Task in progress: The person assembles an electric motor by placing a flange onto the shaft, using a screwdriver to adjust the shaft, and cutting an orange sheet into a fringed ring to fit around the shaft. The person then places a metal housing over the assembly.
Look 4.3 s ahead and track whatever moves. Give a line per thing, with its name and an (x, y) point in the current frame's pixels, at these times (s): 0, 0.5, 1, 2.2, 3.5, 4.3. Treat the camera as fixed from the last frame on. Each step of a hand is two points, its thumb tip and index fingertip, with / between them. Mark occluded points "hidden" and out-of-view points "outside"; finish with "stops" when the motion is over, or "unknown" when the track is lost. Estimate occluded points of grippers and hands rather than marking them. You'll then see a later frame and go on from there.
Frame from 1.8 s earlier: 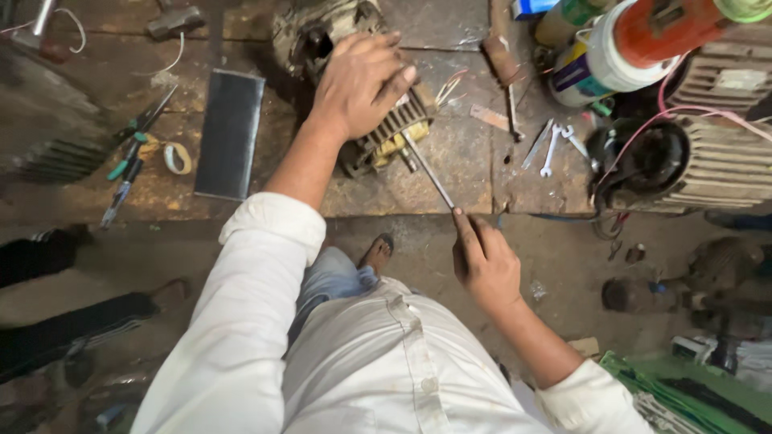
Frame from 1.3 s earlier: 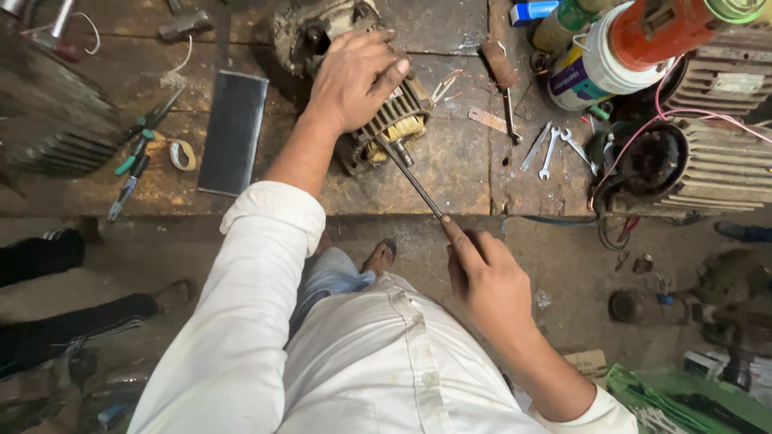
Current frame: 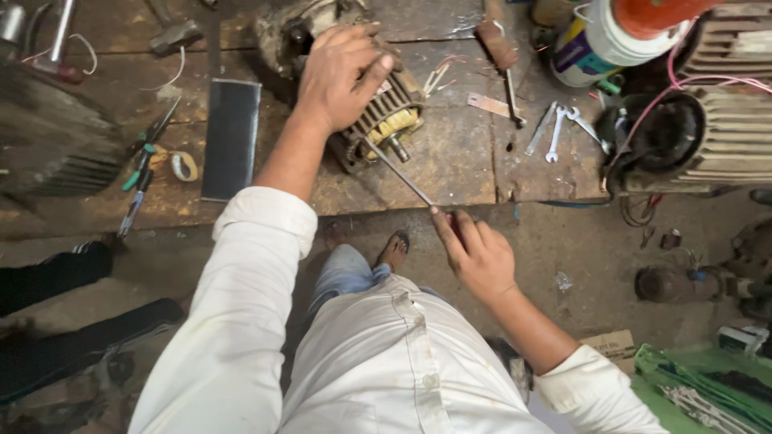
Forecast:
red-handled screwdriver: (427, 201) (439, 217) (413, 211) (415, 209) (417, 212) (419, 217)
left hand: (387, 60)/(380, 60) (386, 61)/(381, 55) (379, 64)/(374, 57) (382, 62)/(376, 60) (386, 68)/(382, 65) (367, 56)/(354, 22)
right hand: (450, 230)/(431, 204) (453, 241)/(445, 224) (426, 226)/(410, 213) (432, 230)/(417, 220) (429, 229)/(417, 223) (439, 226)/(426, 230)

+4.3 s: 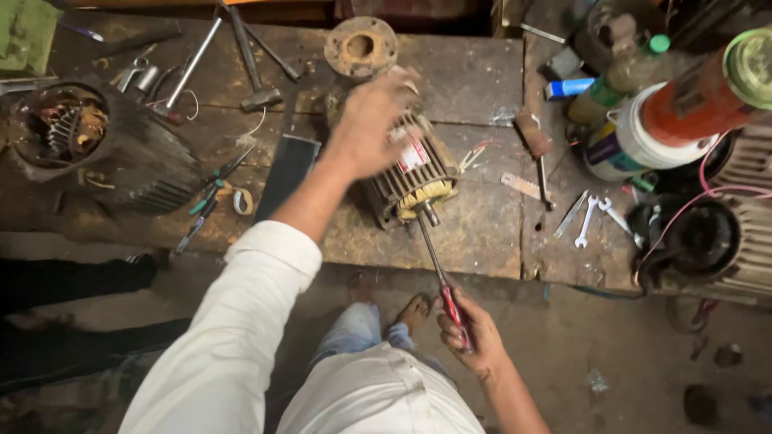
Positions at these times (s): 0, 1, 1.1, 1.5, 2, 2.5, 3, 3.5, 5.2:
red-handled screwdriver: (442, 280) (492, 309) (506, 316) (499, 232) (515, 207) (508, 216) stops
left hand: (414, 132)/(408, 104) (292, 135)/(286, 119) (312, 207)/(308, 181) (310, 212)/(305, 202) (318, 220)/(299, 200) (260, 277)/(239, 266) (155, 246)/(147, 240) (116, 189)/(103, 179) (159, 202)/(148, 195)
right hand: (461, 293)/(448, 295) (495, 339)/(494, 323) (500, 339)/(506, 322) (502, 257)/(517, 233) (529, 229)/(532, 205) (508, 168)/(521, 176) (445, 166)/(465, 183) (462, 172)/(478, 195) (441, 170)/(446, 177)

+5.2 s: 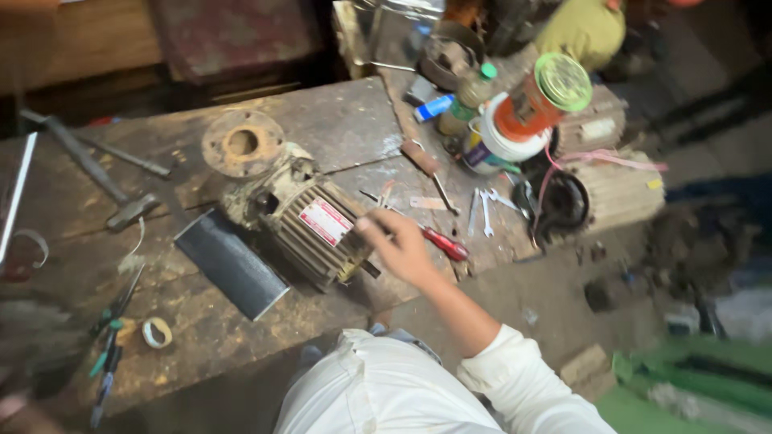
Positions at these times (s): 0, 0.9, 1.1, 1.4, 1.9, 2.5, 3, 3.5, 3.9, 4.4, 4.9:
brass-handled scissors: hidden outside outside (355, 3) outside (368, 181) (352, 311) (299, 335) (299, 339) (269, 345) (250, 357)
orange sheet: (13, 63) (13, 63) (13, 63) (13, 63) (198, 208) (150, 205) (159, 226) (162, 255) (157, 258) (161, 280) (165, 285)
right hand: (361, 223)/(366, 226) (327, 12)/outside (336, 7)/outside outside/(353, 1) outside (387, 229)/(375, 220) (392, 325)/(400, 315) (329, 350)/(324, 349) (333, 359)/(344, 358) (303, 356)/(305, 366) (286, 366)/(302, 364)

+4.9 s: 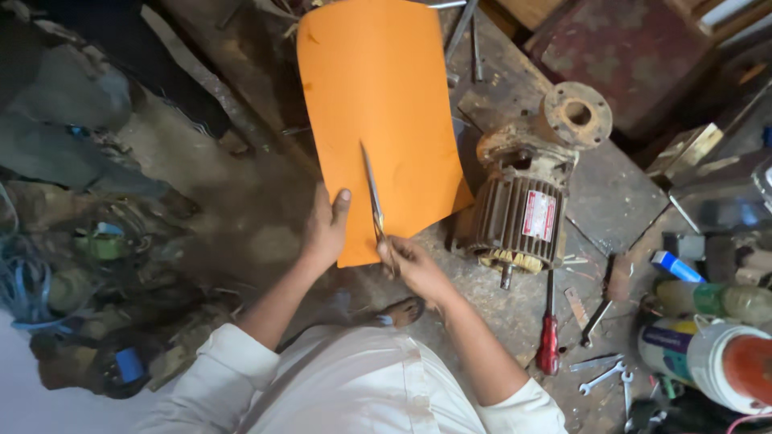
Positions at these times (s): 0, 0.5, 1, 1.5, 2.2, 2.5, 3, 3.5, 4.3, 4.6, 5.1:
brass-handled scissors: (376, 215) (368, 194) (363, 182) (344, 157) (386, 174) (437, 269) (452, 311) (563, 304) (612, 279) (609, 296) (500, 315)
orange sheet: (380, 127) (369, 132) (365, 139) (368, 157) (394, 186) (399, 186) (464, 43) (511, 15) hidden hidden hidden
orange strip: hidden hidden hidden hidden (334, 204) (341, 200) (415, 79) (412, 211) (427, 239) (473, 268) (451, 157)
left hand: (346, 193)/(338, 186) (341, 199)/(337, 193) (320, 165)/(316, 163) (312, 116)/(312, 109) (335, 158)/(337, 150) (352, 163)/(350, 157) (387, 72)/(395, 36) (368, 167)/(366, 140) (442, 253)/(443, 252) (489, 280)/(490, 277) (508, 212)/(517, 192)
right hand: (380, 247)/(380, 260) (368, 225)/(376, 245) (356, 223)/(370, 236) (339, 187)/(351, 212) (373, 206)/(378, 224) (413, 301)/(414, 311) (424, 347)/(431, 352) (506, 343)/(513, 320) (568, 321)/(550, 308) (538, 326)/(541, 317) (471, 372)/(463, 336)

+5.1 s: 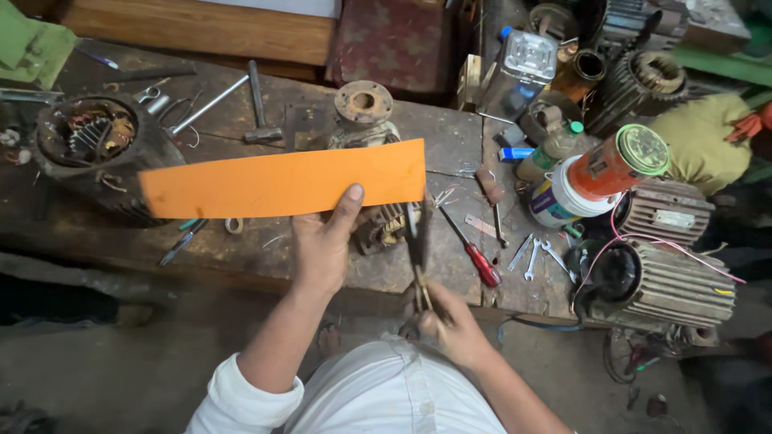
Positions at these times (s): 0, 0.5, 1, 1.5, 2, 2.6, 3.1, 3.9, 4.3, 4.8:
brass-handled scissors: (419, 268) (384, 254) (378, 252) (379, 256) (377, 260) (370, 270) (375, 263) (373, 259) stops
orange strip: (287, 183) (222, 182) (219, 171) (260, 174) (226, 181) (289, 173) (292, 170) (240, 188) (247, 184) (257, 183)
left hand: (354, 192)/(352, 175) (319, 185)/(328, 172) (321, 176)/(328, 164) (329, 185)/(330, 173) (335, 187)/(336, 178) (340, 186)/(343, 175) (323, 184)/(333, 173) (329, 190)/(334, 179) stops
right hand: (425, 322)/(410, 305) (364, 310)/(377, 311) (354, 304)/(366, 308) (353, 306)/(365, 307) (351, 309)/(363, 311) (347, 320)/(359, 312) (351, 310)/(359, 310) (347, 308)/(362, 312) (350, 313)/(360, 307) (346, 308)/(357, 307)

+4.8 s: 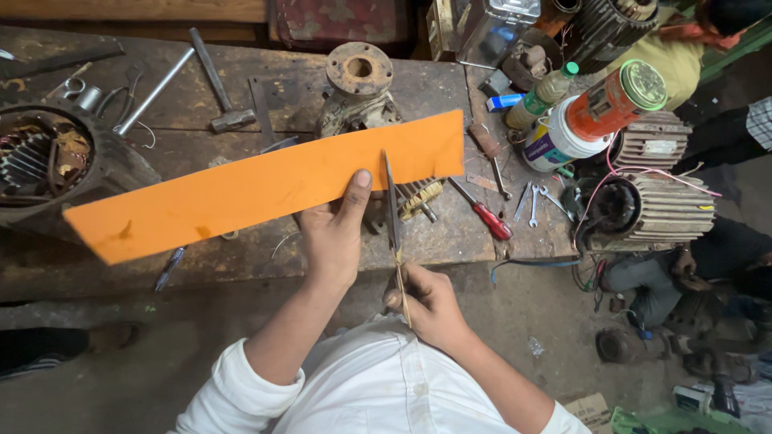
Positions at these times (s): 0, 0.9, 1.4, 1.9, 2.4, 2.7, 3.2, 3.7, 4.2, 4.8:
brass-handled scissors: (394, 241) (397, 243) (399, 244) (410, 248) (428, 234) (434, 222) (448, 208) (451, 206) (450, 210) (457, 211)
orange strip: (271, 186) (296, 170) (322, 169) (342, 173) (379, 153) (373, 149) (397, 144) (409, 143) (413, 145) (429, 148)
left hand: (363, 178)/(357, 164) (361, 174)/(365, 165) (351, 176)/(351, 161) (379, 177)/(376, 170) (384, 162)/(388, 155) (404, 147)/(395, 138) (427, 142)/(415, 134) (443, 143)/(431, 137) (442, 146)/(431, 136) (441, 155)/(429, 141)
right hand: (384, 296)/(392, 292) (386, 294)/(396, 294) (386, 299)/(395, 297) (396, 304)/(402, 300) (420, 284)/(421, 284) (436, 276)/(431, 272) (450, 257)/(449, 253) (455, 257)/(458, 257) (453, 259)/(458, 260) (463, 263)/(459, 265)

